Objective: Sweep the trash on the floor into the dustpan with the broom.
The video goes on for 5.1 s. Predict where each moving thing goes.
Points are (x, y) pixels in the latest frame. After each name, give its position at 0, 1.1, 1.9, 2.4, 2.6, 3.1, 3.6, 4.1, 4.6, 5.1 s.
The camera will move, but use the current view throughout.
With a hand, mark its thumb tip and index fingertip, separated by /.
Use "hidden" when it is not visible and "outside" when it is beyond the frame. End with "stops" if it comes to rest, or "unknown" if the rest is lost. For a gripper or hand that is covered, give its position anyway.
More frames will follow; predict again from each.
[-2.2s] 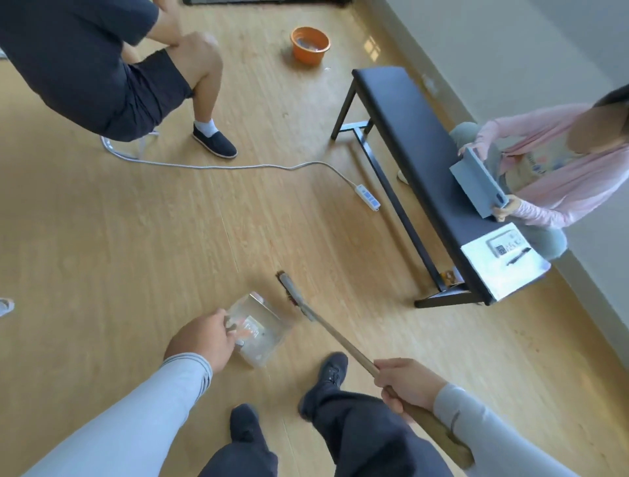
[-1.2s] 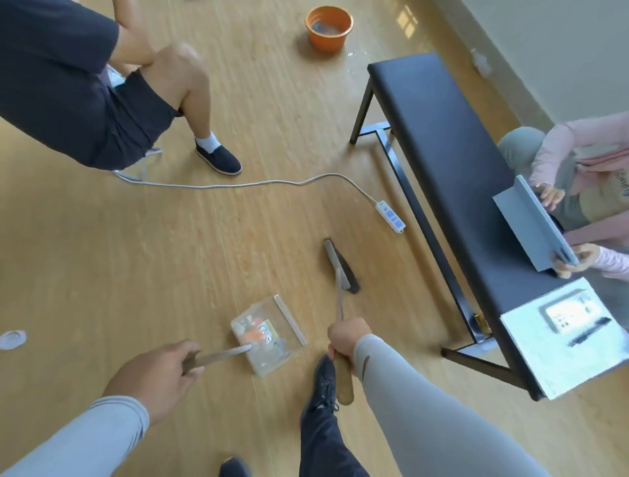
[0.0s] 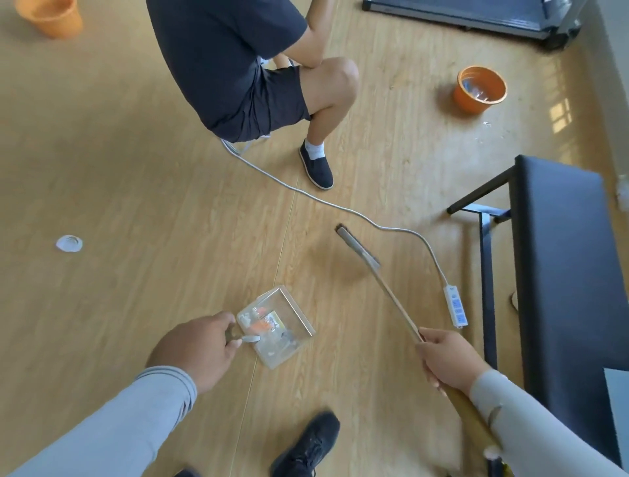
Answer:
long-handled broom: (395, 300) (347, 344) (411, 373) (398, 410) (475, 402) (360, 411) (360, 372) (267, 337) (125, 353) outside
clear long-handled dustpan: (275, 328) (267, 339) (276, 344) (270, 346) (275, 345) (264, 340) (199, 368) (80, 452) outside outside
left hand: (240, 329)/(237, 317) (235, 336)/(230, 327) (240, 340)/(235, 328) (236, 340)/(232, 326) (236, 338)/(233, 324) (237, 342)/(235, 331) (154, 377)/(161, 357) outside outside outside
right hand: (427, 350)/(410, 349) (359, 393)/(355, 395) (416, 408)/(410, 414) outside/(427, 467) (499, 468)/(489, 467) (370, 471)/(356, 462) (402, 447)/(391, 453) (335, 354)/(343, 375) (178, 357)/(187, 365) outside/(0, 326)

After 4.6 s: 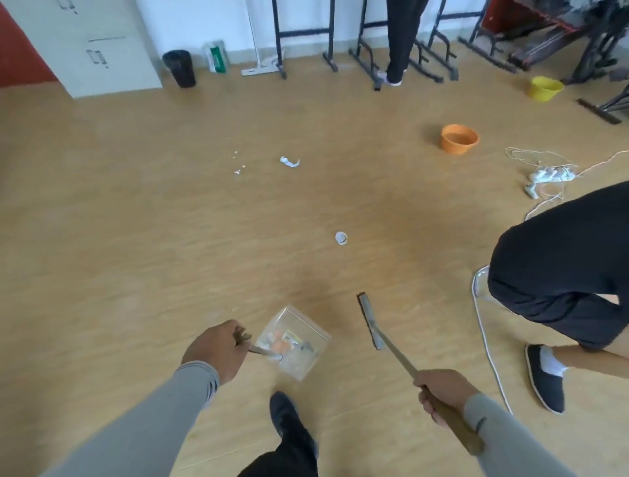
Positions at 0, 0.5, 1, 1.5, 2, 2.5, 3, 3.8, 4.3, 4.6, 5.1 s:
long-handled broom: (403, 360) (372, 278) (383, 212) (385, 179) (367, 178) (364, 188) (354, 195) (310, 146) (302, 135) (310, 113) (323, 95)
clear long-handled dustpan: (293, 343) (266, 282) (307, 224) (325, 196) (318, 199) (314, 198) (314, 201) (255, 174) (234, 154) (255, 125) (271, 101)
left hand: (246, 337)/(241, 338) (228, 281)/(225, 286) (271, 224)/(268, 228) (303, 200)/(301, 203) (305, 200)/(301, 203) (304, 200)/(300, 203) (302, 201)/(298, 204) (227, 180)/(225, 183) (207, 158)/(204, 163) (225, 126)/(221, 129) (243, 99)/(240, 101)
right hand: (419, 392)/(421, 402) (388, 295)/(389, 301) (395, 221)/(395, 227) (395, 187)/(399, 191) (380, 181)/(381, 187) (382, 183)/(375, 187) (369, 195)/(363, 198) (328, 158)/(328, 157) (317, 142)/(316, 138) (321, 121)/(321, 119) (330, 103)/(332, 102)

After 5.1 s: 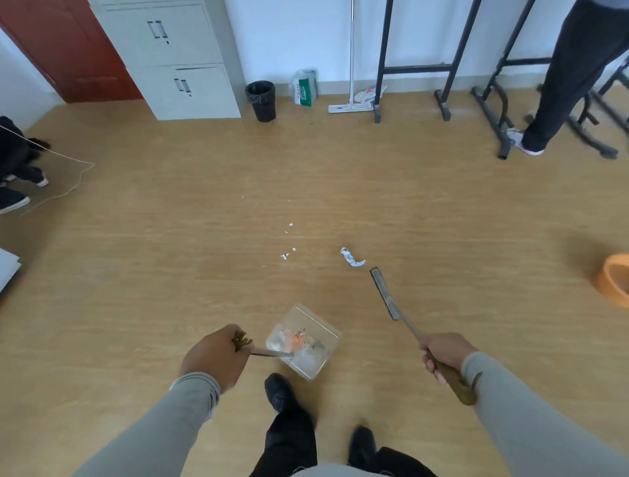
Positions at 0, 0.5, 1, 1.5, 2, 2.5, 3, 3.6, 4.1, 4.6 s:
long-handled broom: (413, 329) (375, 265) (364, 231) (360, 213) (356, 223) (340, 235) (317, 198) (294, 175) (287, 184) (268, 191)
clear long-handled dustpan: (304, 341) (285, 268) (287, 243) (299, 231) (295, 229) (288, 232) (248, 220) (246, 201) (238, 197) (224, 197)
crumpled white paper strip: (351, 259) (351, 259) (351, 259) (351, 259) (292, 227) (286, 231) (248, 218) (245, 199) (238, 195) (224, 194)
left hand: (249, 340)/(244, 339) (254, 266)/(252, 268) (266, 242)/(264, 245) (284, 230)/(280, 233) (282, 229)/(279, 231) (276, 233)/(272, 237) (225, 224)/(222, 228) (227, 201)/(224, 205) (222, 204)/(219, 207) (215, 201)/(212, 203)
right hand: (424, 354)/(429, 365) (387, 284)/(389, 293) (372, 244)/(373, 252) (369, 222)/(369, 228) (375, 228)/(373, 235) (358, 237)/(357, 245) (330, 207)/(332, 215) (304, 186)/(299, 185) (301, 182)/(299, 187) (280, 185)/(284, 196)

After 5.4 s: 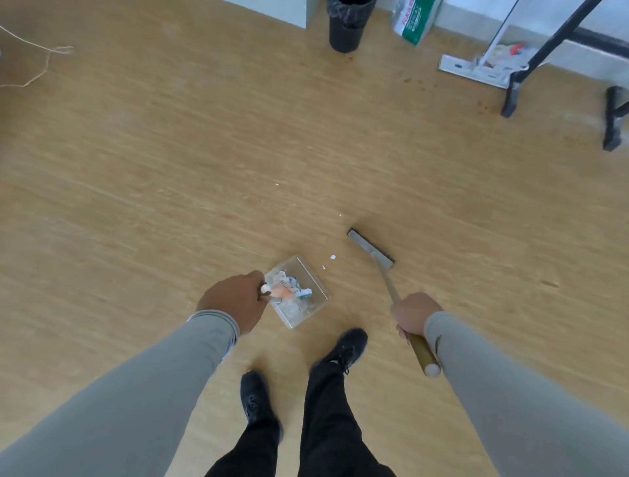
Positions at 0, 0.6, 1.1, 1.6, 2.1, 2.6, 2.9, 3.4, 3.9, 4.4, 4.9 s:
long-handled broom: (391, 290) (382, 290) (375, 319) (408, 299) (403, 277) (386, 247) (376, 232) (368, 186) (310, 200) (278, 221) (294, 201)
clear long-handled dustpan: (296, 292) (296, 279) (292, 281) (301, 277) (289, 273) (237, 253) (208, 211) (239, 175) (220, 163) (203, 172) (192, 166)
crumpled white paper strip: (293, 285) (293, 275) (292, 276) (301, 271) (289, 268) (241, 248) (217, 209) (240, 172) (224, 166) (212, 179) (200, 172)
left hand: (265, 290)/(259, 288) (272, 272)/(266, 273) (268, 274)/(262, 275) (274, 279)/(265, 280) (267, 288)/(260, 294) (195, 247)/(189, 250) (167, 216)/(160, 221) (198, 179)/(194, 182) (202, 174)/(198, 179) (196, 178)/(193, 182) (177, 169)/(172, 174)
right hand: (400, 318)/(398, 329) (398, 322)/(394, 325) (404, 347)/(395, 346) (426, 332)/(421, 338) (425, 306)/(423, 315) (402, 276)/(401, 290) (388, 257)/(387, 268) (373, 204)/(371, 214) (328, 217)/(330, 217) (280, 244)/(283, 249) (299, 225)/(309, 221)

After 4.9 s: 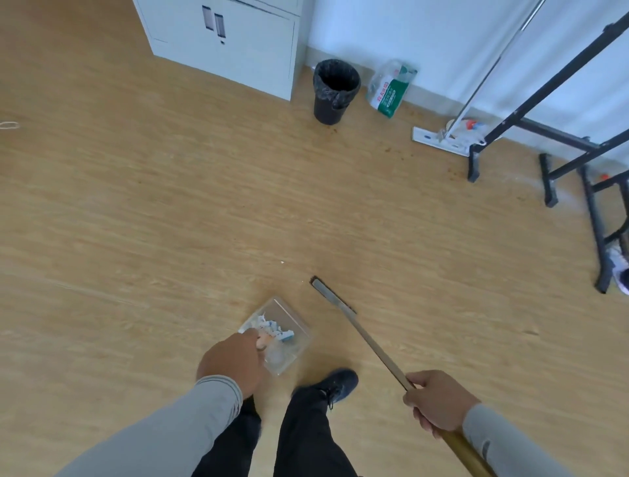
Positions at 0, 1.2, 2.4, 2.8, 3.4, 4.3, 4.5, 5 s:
long-handled broom: (387, 362) (336, 335) (316, 302) (313, 288) (327, 328) (439, 365) (455, 365) (513, 358)
clear long-handled dustpan: (277, 335) (248, 300) (226, 271) (228, 269) (231, 287) (330, 297) (360, 299) (429, 299)
crumpled white paper strip: (274, 329) (244, 292) (223, 263) (224, 262) (231, 279) (330, 285) (358, 287) (429, 287)
left hand: (263, 343)/(257, 347) (231, 294)/(223, 293) (209, 255)/(203, 256) (208, 254)/(203, 254) (199, 283)/(188, 289) (270, 265)/(261, 265) (302, 266)/(295, 263) (386, 254)/(378, 250)
right hand: (413, 404)/(405, 381) (347, 368)/(345, 369) (337, 328)/(329, 317) (320, 311)/(320, 312) (336, 366)/(329, 351) (449, 386)/(436, 381) (466, 386)/(451, 381) (523, 372)/(508, 368)

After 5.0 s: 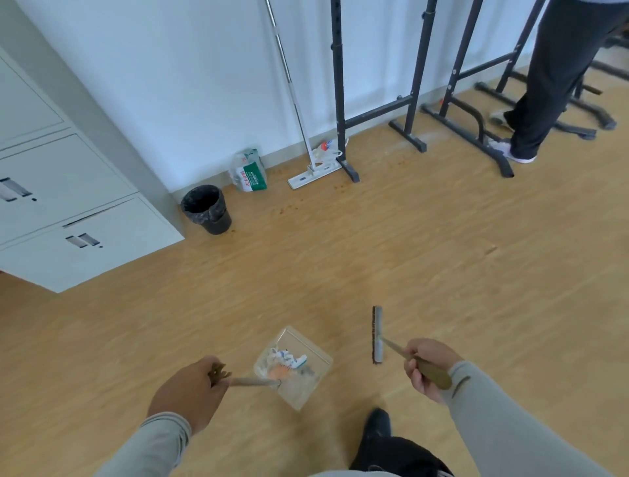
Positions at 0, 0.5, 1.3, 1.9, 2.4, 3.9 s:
long-handled broom: (398, 349) (431, 346) (368, 290) (333, 272) (327, 263) (345, 227)
clear long-handled dustpan: (294, 368) (306, 332) (265, 272) (283, 261) (267, 258) (276, 234)
crumpled white paper strip: (288, 359) (303, 325) (264, 266) (281, 256) (267, 254) (274, 230)
left hand: (229, 370)/(224, 371) (245, 321)/(240, 320) (238, 261)/(237, 261) (253, 261)/(249, 263) (251, 262)/(247, 262) (260, 223)/(259, 225)
right hand: (408, 357)/(403, 359) (436, 355)/(433, 356) (376, 300)/(374, 304) (332, 292)/(328, 296) (335, 277)/(331, 279) (355, 238)/(353, 245)

